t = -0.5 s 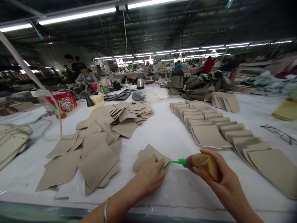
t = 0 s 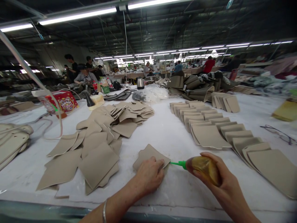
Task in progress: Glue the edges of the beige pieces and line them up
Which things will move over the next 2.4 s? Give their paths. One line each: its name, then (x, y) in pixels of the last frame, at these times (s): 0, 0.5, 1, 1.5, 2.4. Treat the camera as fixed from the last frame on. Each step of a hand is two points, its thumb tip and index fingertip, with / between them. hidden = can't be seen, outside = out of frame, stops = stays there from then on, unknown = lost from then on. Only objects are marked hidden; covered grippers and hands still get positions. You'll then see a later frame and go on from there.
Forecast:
amber glue bottle with green nozzle: (201, 168) (200, 178) (198, 188) (199, 188) (203, 168)
left hand: (162, 168)/(163, 169) (161, 167)/(166, 164) stops
right hand: (196, 168)/(201, 155) (197, 176)/(200, 161) (196, 188)/(198, 171) (195, 189)/(198, 174) (200, 170)/(206, 158)

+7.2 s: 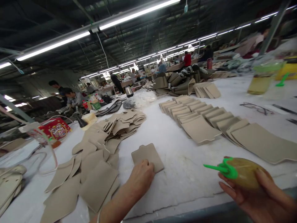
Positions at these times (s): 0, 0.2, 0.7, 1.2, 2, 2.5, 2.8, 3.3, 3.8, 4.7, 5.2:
amber glue bottle with green nozzle: hidden (236, 171) (231, 170) (214, 166) (184, 164) (187, 161) (186, 160) (187, 164) (189, 164) (188, 178) (192, 171)
beige leather piece with tab: (148, 160) (147, 160) (148, 159) (145, 169) (147, 172) stops
left hand: (150, 172)/(151, 173) (150, 174)/(151, 173) (149, 173)/(151, 173) (152, 170)/(158, 171) (158, 171)/(163, 170) (157, 171)/(161, 173) (158, 172)/(162, 173) (157, 173)/(162, 173) (157, 172)/(164, 168) stops

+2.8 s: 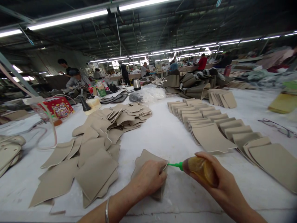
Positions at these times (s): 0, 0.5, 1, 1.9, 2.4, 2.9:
amber glue bottle with green nozzle: (199, 169) (198, 173) (200, 174) (198, 189) (203, 182) (203, 184)
left hand: (161, 173)/(166, 175) (160, 174)/(165, 175) (161, 173)/(167, 170) (160, 174)/(168, 169) stops
right hand: (193, 170)/(196, 156) (194, 170)/(196, 156) (197, 176)/(198, 161) (198, 187)/(196, 170) (199, 187)/(200, 169) (200, 184)/(201, 167)

